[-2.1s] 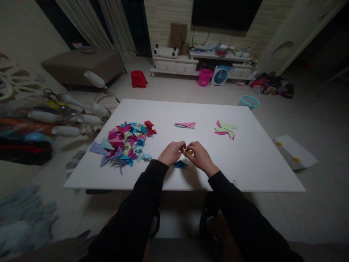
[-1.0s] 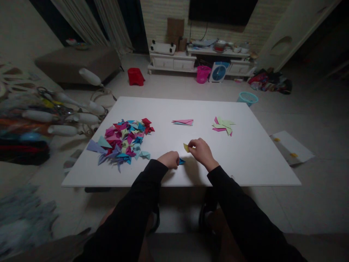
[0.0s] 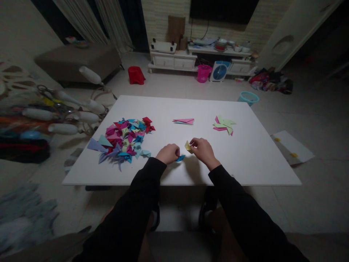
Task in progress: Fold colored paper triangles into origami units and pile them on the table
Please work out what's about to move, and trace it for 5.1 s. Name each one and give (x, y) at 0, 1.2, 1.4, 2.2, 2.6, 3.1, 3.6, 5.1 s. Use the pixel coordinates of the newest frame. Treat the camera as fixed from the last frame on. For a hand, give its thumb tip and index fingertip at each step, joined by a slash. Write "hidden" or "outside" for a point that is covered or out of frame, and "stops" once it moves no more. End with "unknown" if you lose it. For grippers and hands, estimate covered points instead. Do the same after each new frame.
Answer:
yellow origami piece: (188, 146) (185, 155) (185, 157) (187, 160) hidden hidden hidden (186, 161)
small teal origami piece: (146, 154) (146, 154) (148, 154) (159, 158) (164, 160) (170, 158) (175, 154) (182, 157)
left hand: (177, 157)/(179, 157) (170, 152)/(169, 150) (161, 154)/(156, 150) unknown
right hand: (192, 146)/(190, 146) (190, 153)/(188, 153) (189, 155)/(187, 154) (188, 160)/(187, 157) (186, 160)/(187, 161) (183, 156)/(183, 155) (179, 154)/(177, 154) (186, 150)/(186, 151)

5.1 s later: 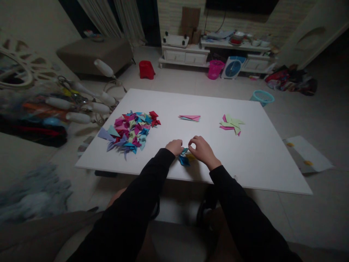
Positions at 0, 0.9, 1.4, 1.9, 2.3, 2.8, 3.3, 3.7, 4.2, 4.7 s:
pale blue origami crane: hidden hidden hidden hidden (176, 129) (187, 138) (183, 140) (182, 141) (182, 142) (219, 147)
left hand: (183, 148)/(182, 146) (160, 145)/(154, 142) (157, 144)/(149, 139) (162, 140)/(155, 136) (179, 144)/(180, 134) (185, 148)/(190, 139) (179, 137)/(183, 135) (181, 139)/(183, 136) (181, 138)/(183, 136) (178, 137)/(181, 135)
right hand: (189, 145)/(188, 147) (181, 156)/(181, 155) (182, 154)/(182, 154) (182, 154)/(183, 154) (188, 145)/(187, 141) (190, 141)/(191, 137) (192, 139)/(191, 139) (189, 139)/(187, 139) (188, 138)/(187, 140) (226, 145)/(225, 145)

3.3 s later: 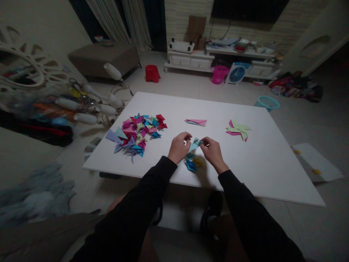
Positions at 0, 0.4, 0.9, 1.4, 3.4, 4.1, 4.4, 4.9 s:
pale blue origami crane: (194, 146) (192, 146) (193, 147) (228, 153) (242, 158) stops
magenta origami piece: hidden hidden hidden hidden (168, 135) (199, 143) stops
left hand: (188, 141)/(193, 140) (190, 144)/(192, 140) (190, 142)/(192, 141) (187, 141)/(190, 139) (170, 137)/(171, 136) (194, 142)/(197, 140) (193, 144)/(194, 138) (201, 142)/(200, 140)
right hand: (201, 144)/(199, 144) (198, 144)/(196, 144) (198, 143)/(196, 144) (235, 151)/(234, 151) (211, 150)/(210, 151) (203, 148)/(201, 145) (205, 147)/(202, 148) (203, 145)/(203, 143)

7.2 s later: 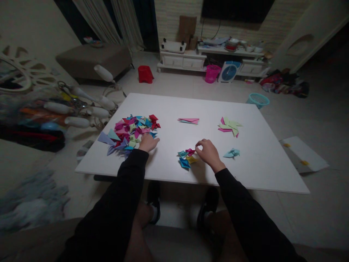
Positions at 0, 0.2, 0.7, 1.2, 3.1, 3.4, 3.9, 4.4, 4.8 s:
blue origami piece: (154, 135) (172, 137) (190, 145) (192, 144) (196, 155) stops
left hand: (159, 139)/(156, 138) (171, 140)/(172, 140) (186, 150)/(190, 147) (184, 145)/(188, 141) (149, 148)/(145, 147) (151, 147)/(146, 146) unknown

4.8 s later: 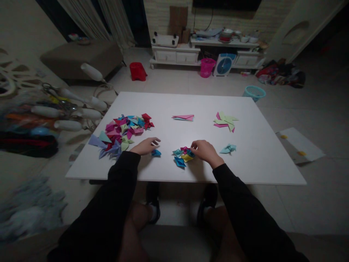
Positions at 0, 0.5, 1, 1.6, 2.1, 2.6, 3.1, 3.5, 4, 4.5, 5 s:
blue origami piece: (156, 154) (156, 154) (175, 152) (188, 146) (193, 164) stops
light green origami crane: (126, 143) (126, 143) (126, 143) (126, 143) (126, 143) (126, 143) hidden hidden hidden hidden (148, 144)
left hand: (158, 148)/(160, 143) (151, 152)/(154, 152) (172, 149)/(175, 149) (179, 140)/(180, 138) (174, 141)/(178, 138) (170, 140)/(173, 137) (142, 141)/(132, 139) (139, 141)/(132, 139) (138, 142)/(130, 140) unknown
right hand: (191, 148)/(191, 149) (189, 149)/(190, 150) (179, 150)/(180, 149) (189, 146)/(190, 147) (198, 163)/(195, 164) (189, 159)/(188, 159) stops

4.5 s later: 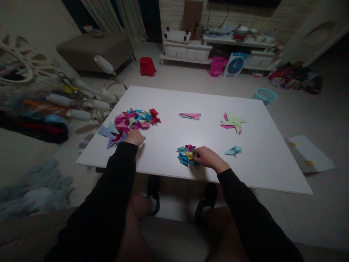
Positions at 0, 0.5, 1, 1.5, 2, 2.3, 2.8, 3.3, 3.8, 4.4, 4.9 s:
light green origami crane: hidden (154, 139) (181, 144) (184, 145) (185, 145) (185, 144) (185, 144) (187, 146) (219, 153) (244, 159) (236, 165)
right hand: (195, 158)/(194, 158) (194, 157)/(193, 157) (188, 145)/(185, 140) (189, 145)/(187, 146) (190, 145)/(188, 146) (190, 145)/(189, 146) (190, 146)/(188, 146) (193, 145)/(190, 146) (226, 152)/(223, 151) (254, 160)/(255, 159) (225, 143)/(224, 141)

